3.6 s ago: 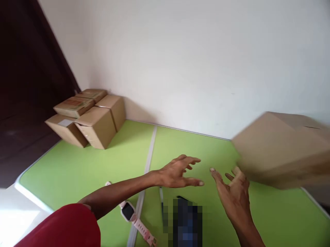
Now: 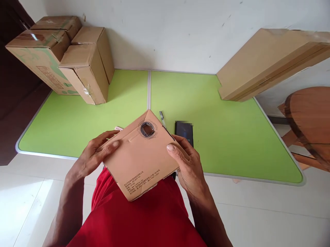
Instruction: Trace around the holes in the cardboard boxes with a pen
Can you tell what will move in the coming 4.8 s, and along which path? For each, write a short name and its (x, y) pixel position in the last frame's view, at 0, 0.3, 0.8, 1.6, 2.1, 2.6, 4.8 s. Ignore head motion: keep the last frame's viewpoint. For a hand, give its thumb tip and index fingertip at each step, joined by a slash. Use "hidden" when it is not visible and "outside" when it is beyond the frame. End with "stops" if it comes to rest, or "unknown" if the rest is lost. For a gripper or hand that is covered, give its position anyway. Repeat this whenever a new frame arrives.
small printed cardboard box with round hole: (142, 155) (142, 161) (145, 165) (140, 156) (127, 157) (127, 152) (126, 153)
left hand: (120, 143)/(121, 134) (140, 139)/(132, 140) (144, 139)/(134, 139) (123, 150)/(124, 134) (113, 155)/(113, 136) (114, 147)/(115, 139) (113, 142)/(112, 139)
right hand: (167, 144)/(166, 138) (161, 148)/(164, 140) (150, 141)/(155, 140) (182, 142)/(195, 142) (174, 141)/(189, 140) (168, 131)/(169, 134) unknown

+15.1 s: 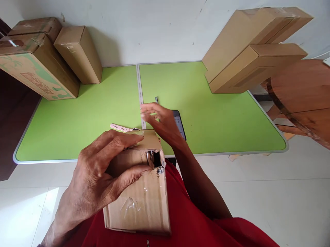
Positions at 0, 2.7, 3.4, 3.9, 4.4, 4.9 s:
taped cardboard box with torn corner: (137, 185) (124, 177) (136, 180) (135, 178) (135, 178) (127, 166)
black and clear pen: (157, 101) (145, 105) hidden (201, 145) (176, 85) hidden
left hand: (150, 165)/(145, 140) (92, 164)/(113, 142) (106, 157)/(125, 139) (105, 158)/(125, 138) (100, 158)/(122, 139) (101, 152)/(119, 134)
right hand: (141, 117)/(139, 114) (146, 117)/(149, 121) (190, 147)/(180, 148) (182, 147)/(182, 156) (156, 95)/(168, 107) unknown

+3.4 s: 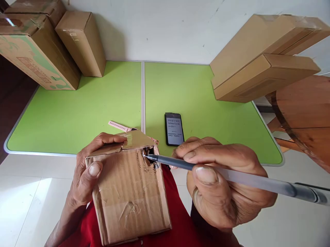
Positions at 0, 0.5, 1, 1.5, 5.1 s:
taped cardboard box with torn corner: (130, 189) (130, 186) (129, 186) (122, 172) hidden
black and clear pen: hidden hidden (182, 89) hidden (144, 111)
left hand: (100, 162)/(122, 141) (99, 163)/(123, 140) (93, 162)/(120, 141) (95, 157)/(116, 135) unknown
right hand: (195, 164)/(184, 164) (185, 161)/(183, 171) (160, 97)/(171, 111) unknown

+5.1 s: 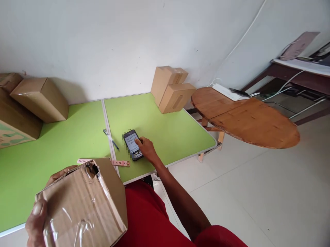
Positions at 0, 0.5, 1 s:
black smartphone: (134, 145) (148, 153) (148, 153)
right hand: (133, 138)/(136, 143) (124, 185)/(123, 163) (177, 139)/(173, 122)

